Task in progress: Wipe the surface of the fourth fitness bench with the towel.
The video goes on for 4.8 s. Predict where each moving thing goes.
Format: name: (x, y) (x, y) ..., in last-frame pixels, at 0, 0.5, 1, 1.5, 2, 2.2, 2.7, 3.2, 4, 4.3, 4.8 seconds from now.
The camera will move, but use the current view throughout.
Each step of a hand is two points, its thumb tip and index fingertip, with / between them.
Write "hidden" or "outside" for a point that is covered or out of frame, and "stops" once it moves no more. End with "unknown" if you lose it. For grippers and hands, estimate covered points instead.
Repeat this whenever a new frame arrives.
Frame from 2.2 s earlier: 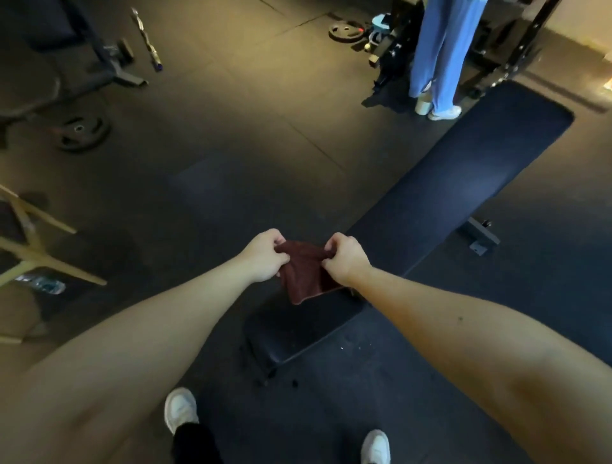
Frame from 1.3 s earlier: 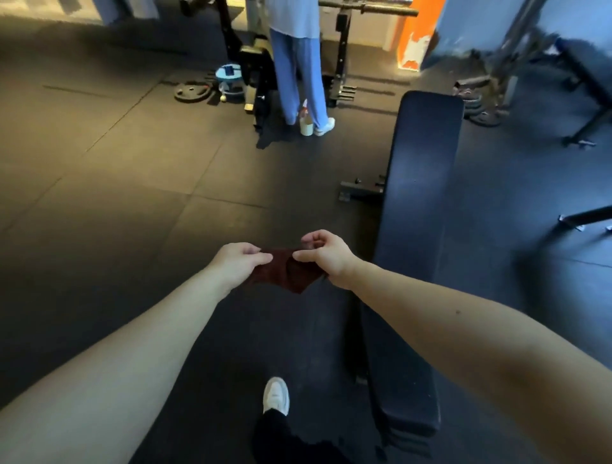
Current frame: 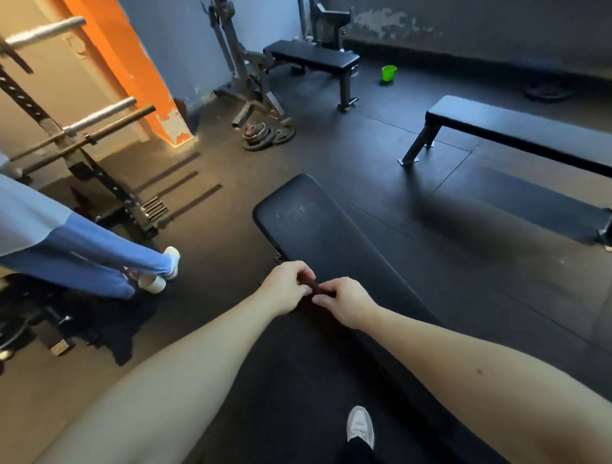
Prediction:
dark reddish-brown towel: (316, 295) (293, 244) (290, 198) (279, 218) (295, 200) (308, 184) (301, 191) (284, 206) (271, 217) (299, 191) (303, 202)
left hand: (308, 290)/(313, 281) (285, 231)/(285, 224) (262, 210)/(258, 200) (260, 213)/(260, 201) (260, 214)/(259, 203) (260, 214)/(259, 204) (259, 215)/(259, 203) (258, 214)/(258, 203) (254, 210)/(255, 204) (258, 211)/(260, 197) (268, 214)/(266, 193)
right hand: (313, 297)/(311, 296) (298, 235)/(295, 237) (291, 199)/(296, 195) (257, 221)/(270, 206) (278, 200)/(291, 190) (289, 185)/(303, 176) (286, 195)/(295, 183) (263, 216)/(276, 201) (254, 228)/(261, 213) (275, 194)/(292, 183) (283, 206)/(298, 196)

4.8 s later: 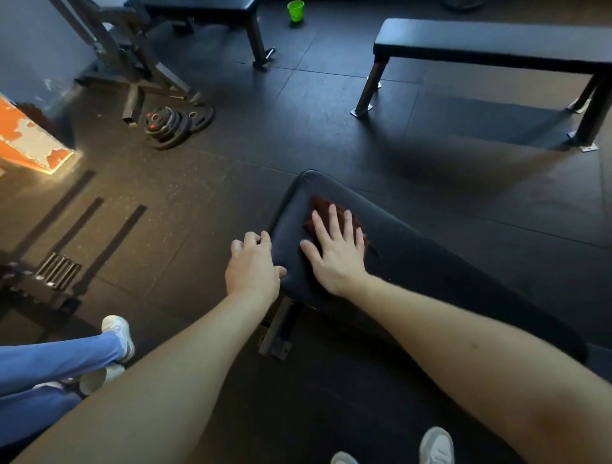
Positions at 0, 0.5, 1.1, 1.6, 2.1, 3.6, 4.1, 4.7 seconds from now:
dark reddish-brown towel: (334, 221) (345, 224) (359, 212) (330, 236) (344, 300) (388, 230) (390, 276) (408, 252)
left hand: (283, 262)/(263, 227) (284, 262)/(263, 228) (283, 263)/(262, 230) (281, 264)/(261, 230) (274, 267)/(262, 233) (326, 289)/(294, 236) (326, 290)/(299, 239) (349, 302)/(330, 251)
right hand: (304, 240)/(316, 212) (310, 247)/(329, 217) (324, 230)/(346, 206) (289, 261)/(307, 225) (313, 331)/(321, 292) (359, 244)/(378, 222) (357, 299)/(377, 268) (379, 271)/(398, 246)

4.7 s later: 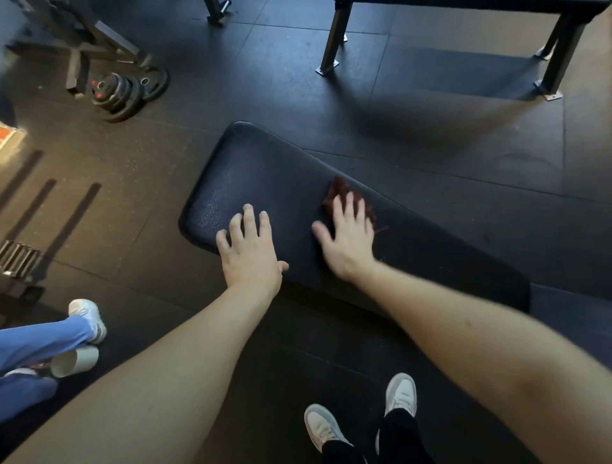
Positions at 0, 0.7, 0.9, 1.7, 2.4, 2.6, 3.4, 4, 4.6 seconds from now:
dark reddish-brown towel: (347, 203) (332, 227) (327, 272) (361, 269) (388, 202) (413, 222) (374, 247) (407, 295) (405, 239)
left hand: (285, 257)/(260, 205) (279, 255)/(261, 207) (279, 256)/(264, 215) (312, 274)/(299, 246) (314, 273)/(306, 244) (315, 272)/(307, 244) (306, 277)/(302, 251) (304, 276)/(302, 252) (323, 280)/(319, 252)
right hand: (317, 224)/(338, 198) (292, 257)/(313, 221) (292, 307)/(312, 269) (329, 296)/(345, 261) (362, 210)/(381, 192) (379, 215)/(402, 206) (336, 257)/(361, 237) (373, 296)/(399, 282) (371, 237)/(392, 226)

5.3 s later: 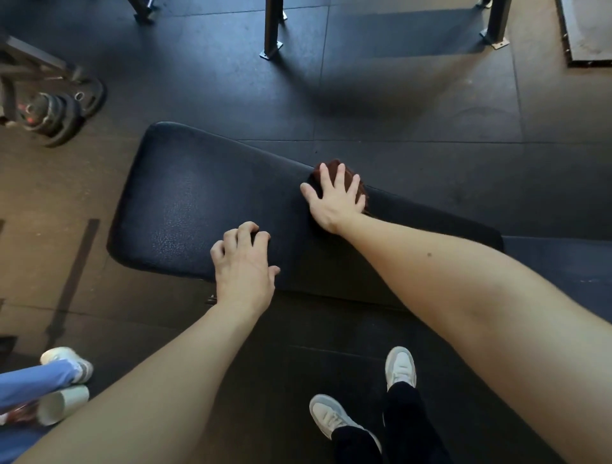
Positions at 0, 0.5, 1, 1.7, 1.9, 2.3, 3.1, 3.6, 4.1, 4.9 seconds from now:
dark reddish-brown towel: (339, 184) (321, 210) (333, 241) (387, 336) (431, 346) (467, 320) (389, 229) (381, 203) (387, 192) (396, 206)
left hand: (275, 264)/(264, 234) (267, 263)/(259, 235) (294, 273)/(290, 253) (376, 319)/(369, 316) (414, 327)/(407, 322) (431, 298)/(426, 286) (366, 262)/(340, 240) (375, 265)/(353, 252) (376, 264)/(355, 250) (377, 293)/(361, 286)
right hand: (305, 185)/(324, 167) (297, 231)/(308, 202) (343, 261)/(333, 242) (400, 336)/(406, 334) (440, 344)/(441, 322) (475, 308)/(471, 308) (376, 254)/(369, 226) (384, 219)/(375, 197) (392, 204)/(384, 187) (400, 221)/(391, 198)

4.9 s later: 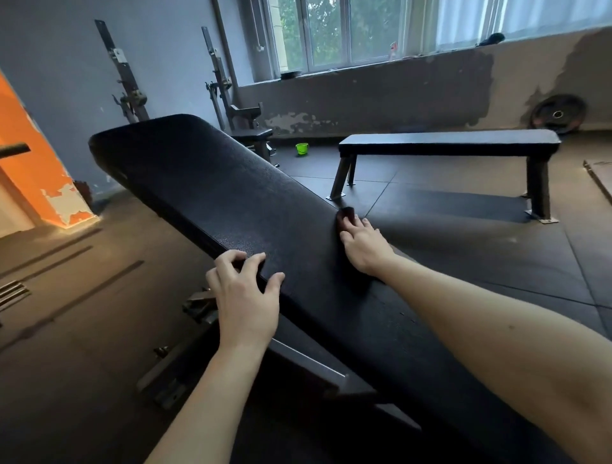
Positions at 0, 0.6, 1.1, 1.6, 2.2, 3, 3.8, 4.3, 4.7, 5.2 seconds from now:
dark reddish-brown towel: (346, 218) (341, 224) (285, 245) (312, 294) (324, 292) (341, 308) (349, 300) (362, 310) (390, 244) (378, 276)
left hand: (280, 275)/(264, 257) (273, 282)/(259, 261) (269, 281)/(236, 259) (267, 281)/(237, 260) (284, 288)/(234, 259) (300, 303)/(273, 278) (312, 310)/(299, 294) (319, 315)/(311, 302) (327, 318)/(316, 302) (343, 323)/(333, 306)
right hand: (345, 231)/(345, 215) (341, 238)/(342, 220) (290, 264)/(277, 239) (323, 327)/(305, 296) (325, 319)/(315, 286) (345, 341)/(331, 306) (355, 327)/(344, 297) (359, 337)/(351, 301) (388, 255)/(391, 239) (378, 296)/(374, 270)

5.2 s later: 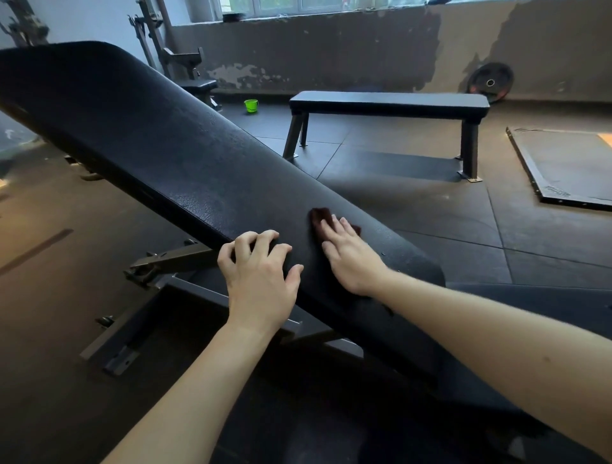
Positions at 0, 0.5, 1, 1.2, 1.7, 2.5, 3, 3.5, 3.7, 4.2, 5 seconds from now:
dark reddish-brown towel: (327, 223) (348, 227) (364, 212) (347, 250) (359, 239) (357, 271) (372, 281) (424, 335) (394, 286) (419, 312) (418, 253)
left hand: (295, 266)/(284, 251) (297, 266)/(289, 251) (302, 276)/(291, 258) (301, 279)/(293, 259) (300, 279)/(292, 261) (320, 290)/(312, 272) (340, 294)/(334, 278) (352, 297)/(346, 285) (355, 300)/(350, 287) stops
right hand: (327, 241)/(324, 218) (343, 244)/(345, 222) (360, 224)/(363, 209) (343, 269)/(344, 243) (354, 254)/(358, 233) (351, 291)/(352, 261) (367, 300)/(367, 271) (425, 361)/(417, 324) (389, 306)/(387, 279) (417, 330)/(416, 301) (413, 263)/(417, 248)

